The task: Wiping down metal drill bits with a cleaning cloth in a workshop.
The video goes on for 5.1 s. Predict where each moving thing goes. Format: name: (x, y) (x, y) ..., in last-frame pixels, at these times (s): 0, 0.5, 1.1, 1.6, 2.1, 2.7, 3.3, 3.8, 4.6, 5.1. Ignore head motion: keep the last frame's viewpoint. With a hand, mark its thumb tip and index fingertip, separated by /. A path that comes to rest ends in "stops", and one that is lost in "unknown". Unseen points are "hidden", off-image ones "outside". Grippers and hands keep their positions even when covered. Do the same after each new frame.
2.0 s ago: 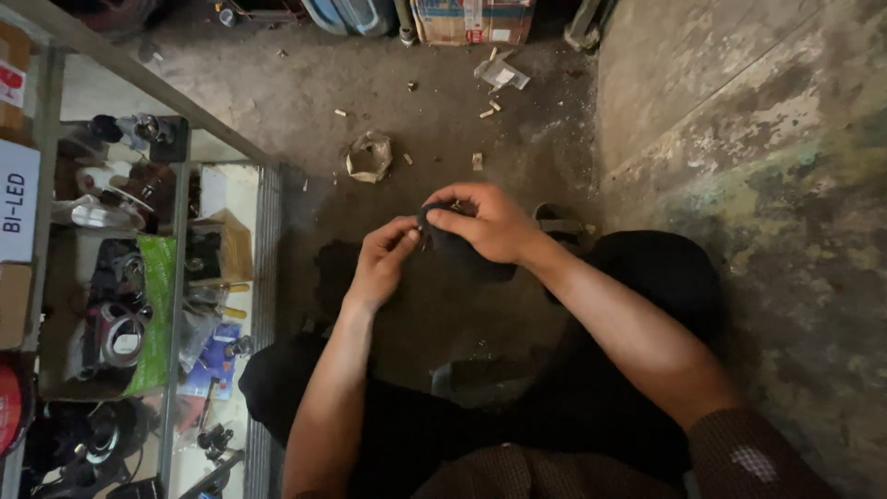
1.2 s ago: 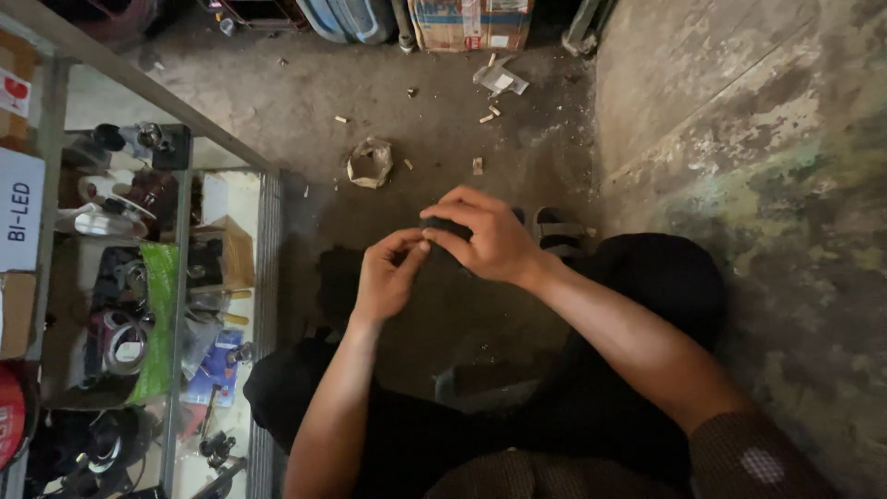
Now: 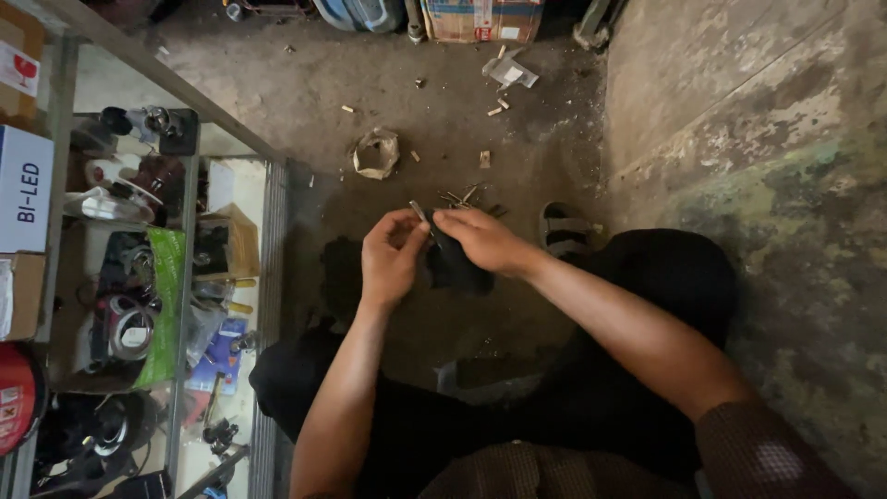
dark blue cleaning cloth: (457, 263) (469, 270) (476, 276) (471, 269) (471, 265) (465, 271) (463, 270) (448, 239) (444, 234) (459, 224)
slim steel drill bit: (423, 220) (424, 229) (430, 234) (442, 239) (427, 231) (423, 229) (410, 213) (406, 207) (391, 212) (367, 199)
left hand: (423, 226)/(421, 216) (415, 222)/(414, 207) (419, 226)/(415, 220) (413, 221)/(415, 212) (417, 221)/(412, 219) (413, 218)/(423, 215) (413, 218)/(418, 210) (416, 221)/(423, 215) (395, 218)/(405, 221) (383, 211)/(375, 210)
right hand: (439, 216)/(427, 230) (436, 232)/(423, 238) (441, 236)/(431, 252) (454, 221)/(431, 241) (438, 240)/(427, 240) (435, 236)/(424, 244) (431, 239)/(424, 242) (428, 234)/(425, 226) (432, 238)/(422, 220) (441, 237)/(435, 219)

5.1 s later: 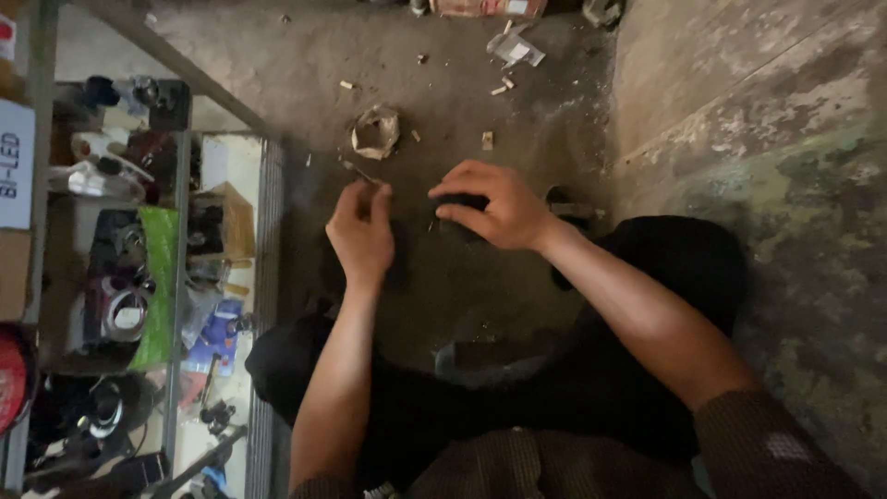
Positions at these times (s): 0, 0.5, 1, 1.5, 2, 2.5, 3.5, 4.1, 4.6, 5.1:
dark blue cleaning cloth: (462, 204) (474, 203) (506, 170) (497, 164) (515, 179) (605, 191) (543, 133) (483, 129) (412, 224) (416, 239)
slim steel drill bit: (366, 176) (428, 199) (380, 186) (387, 251) (401, 242) (401, 234) (391, 246) stops
red L-shaped hex key: hidden hidden (456, 218) (456, 218) (456, 218) (456, 218) (448, 207) (418, 149) (385, 185) (393, 209)
left hand: (382, 189)/(374, 188) (423, 213)/(419, 200) (381, 211)/(379, 203) (387, 257)/(382, 258) (405, 248)/(396, 242) (408, 233)/(395, 230) (443, 204)/(438, 207) (399, 157)/(391, 149) (370, 196)/(364, 196) (373, 200)/(366, 197)
right hand: (442, 217)/(436, 198) (456, 171)/(452, 163) (492, 145)/(496, 126) (497, 140)/(502, 129) (522, 174)/(526, 152) (618, 176)/(617, 188) (556, 114)/(565, 100) (496, 95)/(492, 81) (426, 196)/(414, 193) (418, 189)/(394, 205)

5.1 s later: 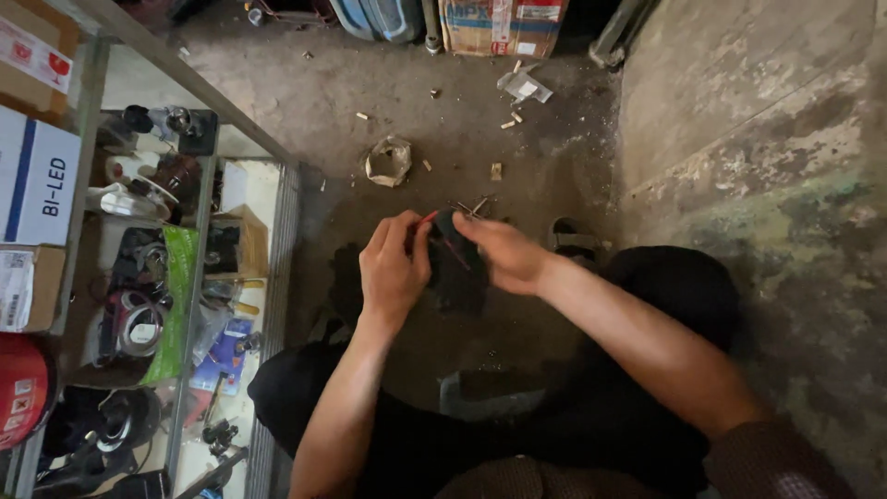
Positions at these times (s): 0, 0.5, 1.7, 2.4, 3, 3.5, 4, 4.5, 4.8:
dark blue cleaning cloth: (457, 261) (470, 277) (455, 277) (453, 281) (481, 265) (453, 263) (458, 281) (451, 259) (466, 252)
red L-shaped hex key: (441, 231) (445, 226) (408, 239) (401, 226) (371, 236) (394, 232) (406, 227) (403, 223) (319, 211)
left hand: (422, 222)/(417, 219) (439, 234)/(440, 224) (394, 224)/(421, 210) (418, 227)/(431, 223) (354, 222)/(366, 215) (394, 227)/(404, 219) (425, 246)/(424, 237) (430, 238)/(431, 227) (352, 215)/(366, 216)
right hand: (462, 214)/(438, 228) (466, 229)/(442, 233) (461, 227)/(438, 239) (435, 262)/(431, 273) (466, 260)/(469, 241) (456, 238)/(427, 241) (449, 260)/(440, 267) (443, 258)/(450, 251) (454, 255)/(465, 246)

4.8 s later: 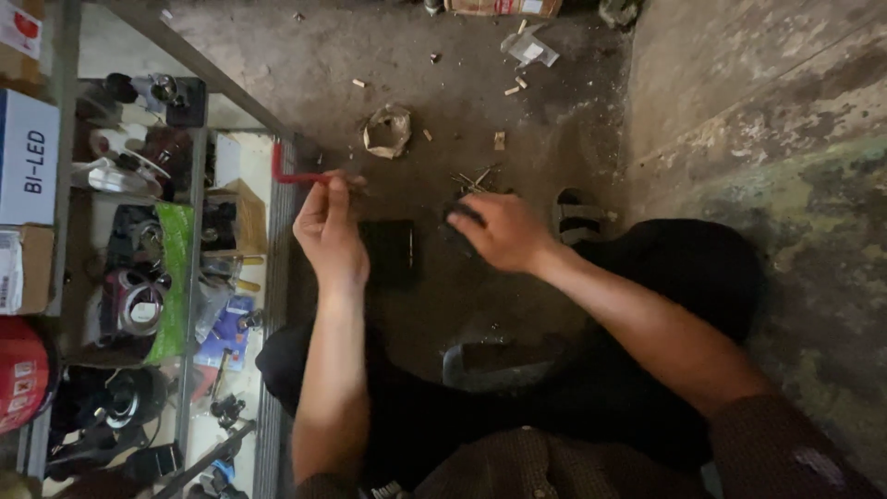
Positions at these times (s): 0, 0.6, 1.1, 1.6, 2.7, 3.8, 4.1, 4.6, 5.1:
dark blue cleaning cloth: (464, 222) (488, 224) (481, 229) (480, 227) (478, 256) (469, 200) (471, 203) (460, 216) (490, 155)
red L-shaped hex key: (308, 177) (453, 218) hidden hidden (445, 257) (457, 227) (459, 234) (435, 221) (447, 226)
left hand: (344, 183)/(359, 184) (437, 231)/(444, 220) (445, 254)/(459, 231) (445, 246)/(455, 219) (450, 265)/(429, 270) (449, 239)/(450, 234) (447, 245)/(450, 239) (424, 231)/(423, 219) (424, 237)/(423, 227)
right hand: (451, 225)/(463, 216) (472, 205)/(453, 198) (473, 217)/(475, 198) (470, 203)/(466, 198) (461, 241)/(453, 240) (491, 157)/(479, 164) (493, 156)/(480, 162) (458, 202)/(463, 189) (497, 128)/(502, 122)

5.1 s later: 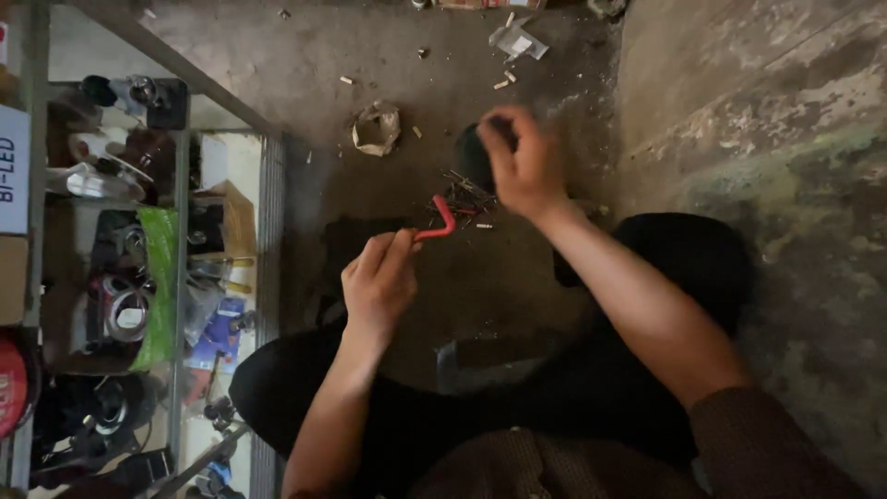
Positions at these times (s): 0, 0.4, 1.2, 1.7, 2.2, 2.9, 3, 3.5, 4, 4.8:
dark blue cleaning cloth: (477, 155) (447, 228) (465, 198) (512, 165) (439, 259) (522, 189) (549, 178) (570, 167) (573, 172) (533, 147)
red L-shaped hex key: (435, 230) (430, 215) (436, 232) (425, 234) (403, 210) (334, 202) (352, 224) (385, 243) (400, 228) (399, 244)
left hand: (412, 242)/(410, 232) (411, 229)/(409, 221) (420, 237)/(416, 232) (420, 259)/(423, 251) (412, 238)/(402, 210) (322, 193)/(329, 186) (348, 213)/(357, 203) (388, 250)/(384, 246) (401, 233)/(403, 227) (445, 156)/(444, 151)
right hand: (483, 128)/(488, 121) (464, 172)/(434, 179) (471, 180)/(469, 159) (536, 114)/(531, 117) (433, 221)/(433, 211) (528, 154)/(527, 141) (568, 141)/(562, 123) (584, 136)/(594, 133) (590, 138)/(599, 133) (565, 121)/(559, 113)

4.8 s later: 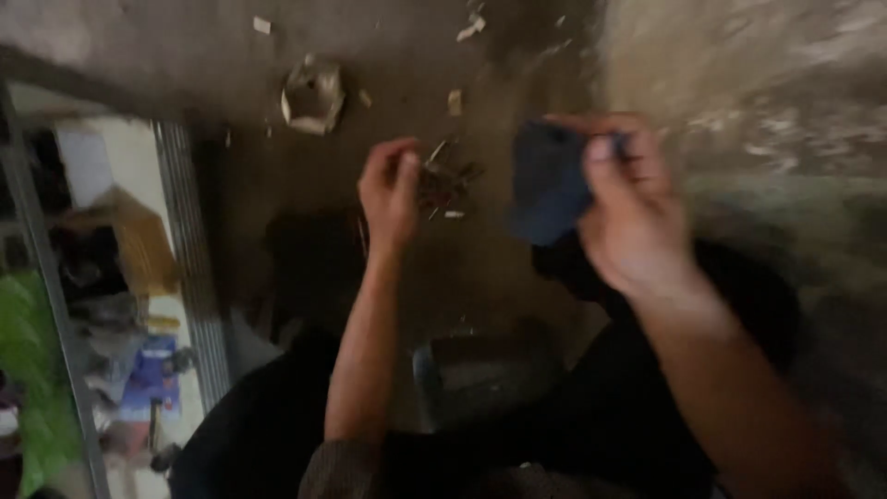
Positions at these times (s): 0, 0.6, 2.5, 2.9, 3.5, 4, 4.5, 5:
dark blue cleaning cloth: (552, 180) (594, 219) hidden hidden (764, 94) (493, 311) (456, 314) (443, 300)
large steel drill bit: (435, 154) hidden (462, 137) (460, 140) (479, 103) (414, 194) (388, 240) (379, 220)
left hand: (416, 157)/(413, 145) (583, 252)/(623, 207) (452, 147)/(451, 142) (458, 150)/(453, 146) (459, 55)/(466, 46) (424, 209)/(423, 188) (397, 261)/(404, 239) (390, 248)/(398, 226)
right hand: (603, 144)/(593, 130) (622, 204)/(563, 196) unknown

